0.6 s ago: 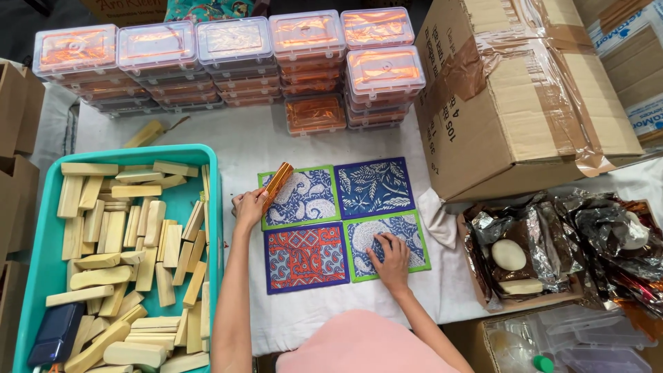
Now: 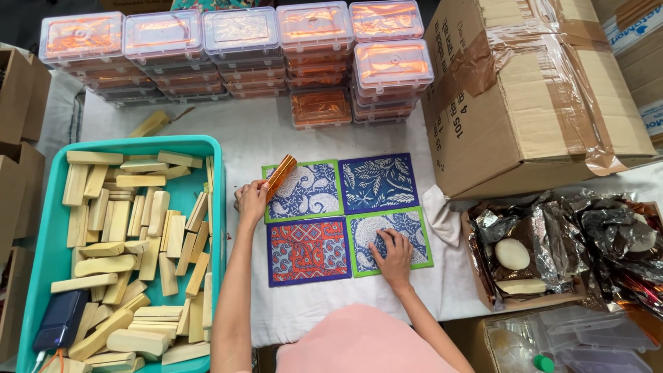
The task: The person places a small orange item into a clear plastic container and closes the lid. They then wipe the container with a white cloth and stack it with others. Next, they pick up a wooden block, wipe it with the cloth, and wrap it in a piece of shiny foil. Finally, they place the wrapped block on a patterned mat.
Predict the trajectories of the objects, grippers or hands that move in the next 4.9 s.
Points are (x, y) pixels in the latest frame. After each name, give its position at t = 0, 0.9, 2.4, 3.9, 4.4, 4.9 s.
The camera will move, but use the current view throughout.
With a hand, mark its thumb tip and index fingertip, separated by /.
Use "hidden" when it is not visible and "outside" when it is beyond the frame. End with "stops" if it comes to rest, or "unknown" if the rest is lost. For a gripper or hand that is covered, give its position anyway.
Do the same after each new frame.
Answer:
shiny orange foil wrapper: (279, 176) (277, 179) (339, 225) (357, 238) (340, 257) (350, 251)
left hand: (267, 184)/(264, 181) (288, 203)/(277, 192) (337, 227)/(320, 216) (354, 256)/(338, 233) (344, 262)/(337, 252) (347, 262)/(346, 247)
right hand: (370, 245)/(379, 231) (370, 245)/(379, 230) (368, 231)/(365, 222) (363, 250)/(364, 241) (356, 262)/(352, 251) (356, 252)/(352, 243)

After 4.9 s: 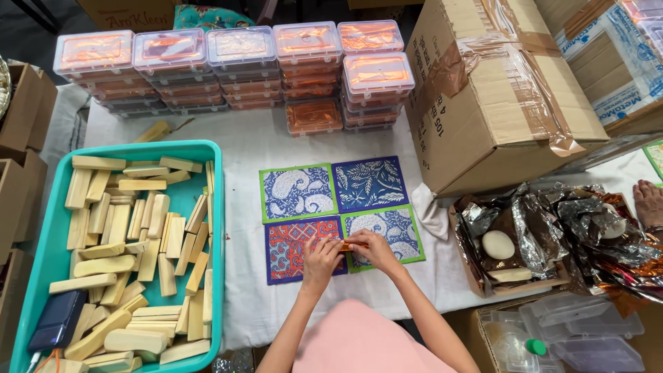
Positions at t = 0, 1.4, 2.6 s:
shiny orange foil wrapper: (345, 247) (344, 240) (316, 212)
left hand: (342, 256)/(341, 242) (335, 253)/(338, 232) (311, 226)/(299, 215)
right hand: (351, 247)/(347, 240) (357, 252)/(352, 229) (327, 215)/(324, 196)

